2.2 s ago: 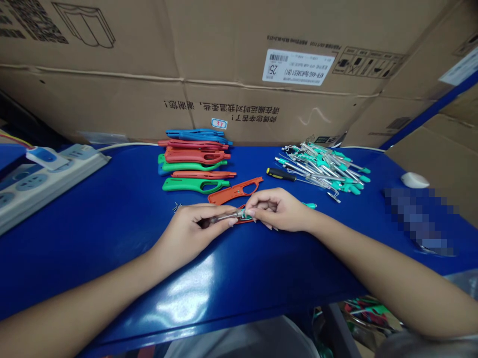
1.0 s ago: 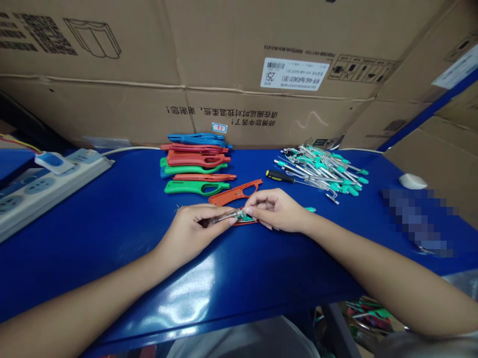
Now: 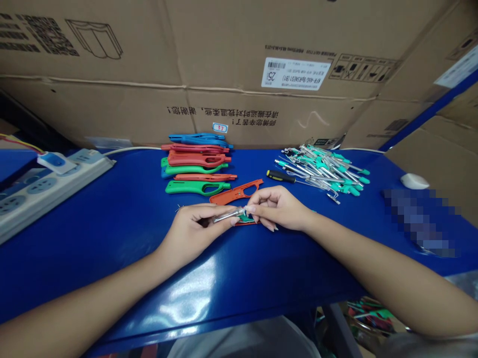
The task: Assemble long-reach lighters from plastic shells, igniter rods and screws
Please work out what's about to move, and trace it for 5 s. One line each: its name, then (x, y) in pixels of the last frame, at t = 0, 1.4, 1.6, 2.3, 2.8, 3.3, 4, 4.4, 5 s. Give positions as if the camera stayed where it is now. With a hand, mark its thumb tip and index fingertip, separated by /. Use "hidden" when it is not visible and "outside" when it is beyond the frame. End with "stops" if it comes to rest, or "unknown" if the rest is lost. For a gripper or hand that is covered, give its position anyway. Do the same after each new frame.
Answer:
orange lighter shell, base half: (240, 222) (239, 221) (239, 221) (232, 216) stops
left hand: (238, 220)/(240, 212) (236, 218)/(236, 210) (236, 220)/(238, 212) (228, 223)/(231, 214) (227, 219)/(231, 215) (227, 219)/(233, 217) (230, 221)/(229, 219) (228, 221)/(232, 219) (227, 218)/(230, 220)
right hand: (245, 215)/(250, 214) (243, 212)/(247, 211) (242, 215)/(246, 212) (250, 195)/(249, 199) (250, 194)/(249, 198) (248, 215)/(239, 212) (252, 223)/(235, 220) (253, 225)/(235, 221) (252, 227)/(235, 226)

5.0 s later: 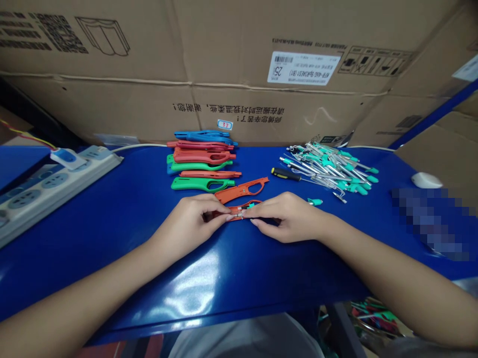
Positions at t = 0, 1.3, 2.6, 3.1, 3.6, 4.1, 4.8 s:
orange lighter shell, base half: (236, 213) (245, 210) (246, 209) (245, 210) (243, 212) stops
left hand: (232, 215)/(235, 217) (240, 234)/(254, 216) (236, 231)/(255, 215) (235, 232)/(257, 217) (234, 216)/(241, 212) (234, 216)/(239, 217) (233, 217)/(239, 218)
right hand: (257, 224)/(239, 223) (263, 212)/(261, 214) (265, 210)/(260, 216) (266, 210)/(259, 217) (260, 212)/(260, 214) (256, 213)/(260, 214) (252, 214)/(261, 215)

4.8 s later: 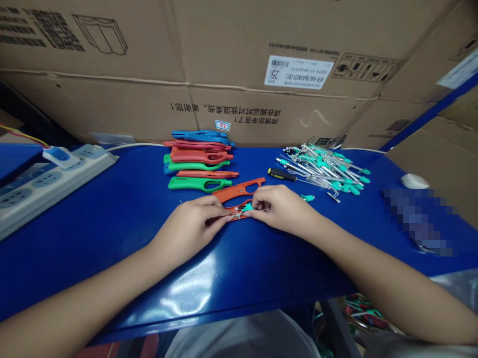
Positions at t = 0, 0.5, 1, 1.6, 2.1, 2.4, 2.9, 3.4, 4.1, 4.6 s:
orange lighter shell, cover half: (238, 190) (238, 190) (241, 192) (242, 201) (240, 209) (239, 210) (238, 211) (236, 209) (235, 212) (236, 215)
metal igniter rod with teal fittings: (247, 212) (251, 210) (259, 211) (268, 209) (269, 209) (268, 208) (267, 209) (283, 204) (315, 193) (306, 197)
left hand: (230, 217)/(236, 217) (230, 215)/(235, 216) (230, 217)/(236, 213) (226, 212)/(236, 197) (230, 221)/(237, 203) (227, 221)/(234, 205) (226, 221)/(232, 208) (224, 217)/(227, 213) (235, 226)/(231, 208) (236, 224)/(235, 216)
right hand: (249, 213)/(258, 214) (246, 201)/(255, 203) (267, 194)/(264, 197) (267, 196)/(256, 192) (259, 216)/(251, 202) (257, 218)/(251, 203) (257, 216)/(249, 202) (253, 215)/(255, 211) (253, 224)/(242, 210) (248, 219)/(242, 214)

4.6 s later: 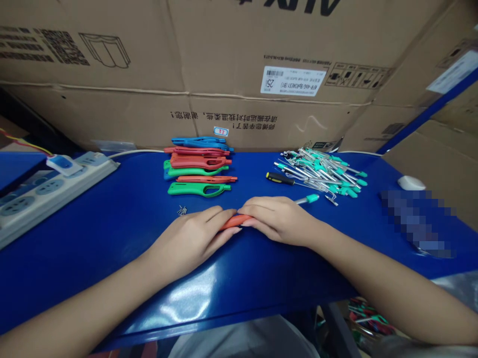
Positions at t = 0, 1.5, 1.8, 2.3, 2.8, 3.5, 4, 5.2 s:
orange lighter shell, base half: (235, 224) (225, 212) (224, 218) (226, 223) (240, 229) (246, 237) (248, 246) (251, 223)
orange lighter shell, cover half: (235, 220) (225, 208) (224, 214) (226, 219) (241, 224) (246, 232) (248, 242) (251, 218)
metal igniter rod with teal fittings: (303, 201) (263, 202) (258, 212) (259, 217) (276, 217) (284, 218) (296, 216) hidden
black and yellow screwdriver: (284, 180) (284, 180) (284, 180) (284, 180) (284, 180) (277, 179) (223, 217) (268, 187)
small metal screw: hidden hidden hidden hidden hidden hidden (175, 222) (230, 213)
left hand: (234, 228)/(234, 221) (225, 217)/(222, 215) (229, 220)/(226, 224) (229, 227)/(225, 225) (232, 229)/(239, 213) (228, 251)/(238, 231) (234, 256)/(246, 241) (235, 220)/(236, 209)
right hand: (246, 224)/(240, 219) (267, 205)/(265, 204) (254, 219)/(254, 215) (257, 224)/(256, 220) (269, 227)/(274, 211) (266, 176)/(281, 165) (224, 226)/(216, 216) (277, 163)/(283, 175)

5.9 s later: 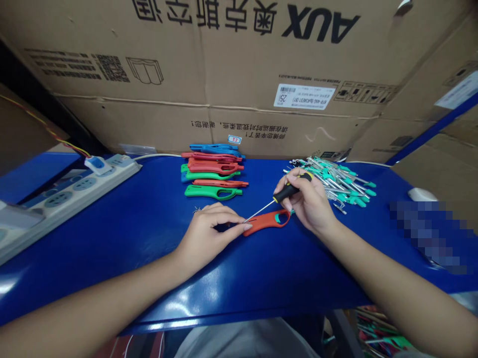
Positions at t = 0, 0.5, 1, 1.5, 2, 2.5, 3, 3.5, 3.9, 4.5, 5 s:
orange lighter shell, base half: (264, 225) (251, 228) (255, 228) (257, 226) (255, 227) (257, 226) (255, 227) (256, 227) (256, 226) stops
orange lighter shell, cover half: (264, 221) (251, 225) (255, 225) (257, 222) (255, 224) (257, 223) (255, 224) (256, 224) (256, 223) (260, 221) (260, 221)
black and yellow screwdriver: (282, 195) (262, 202) (263, 197) (272, 190) (266, 200) (260, 191) (261, 201) (266, 202) (269, 204) (259, 192) (267, 192)
small metal screw: (245, 222) (252, 247) (252, 233) (252, 226) stops
left hand: (251, 224)/(249, 227) (257, 249)/(253, 253) (257, 242)/(253, 230) (247, 235)/(253, 217) (247, 235)/(252, 222) (247, 235)/(249, 227) stops
right hand: (286, 176)/(291, 183) (242, 213)/(244, 185) (251, 207)/(250, 169) (259, 199)/(264, 163) (254, 208)/(254, 176) (252, 207)/(249, 162) (246, 211)/(245, 179) (253, 205)/(249, 179) (254, 211)/(250, 182) (259, 195)/(253, 161) (254, 200)/(255, 175)

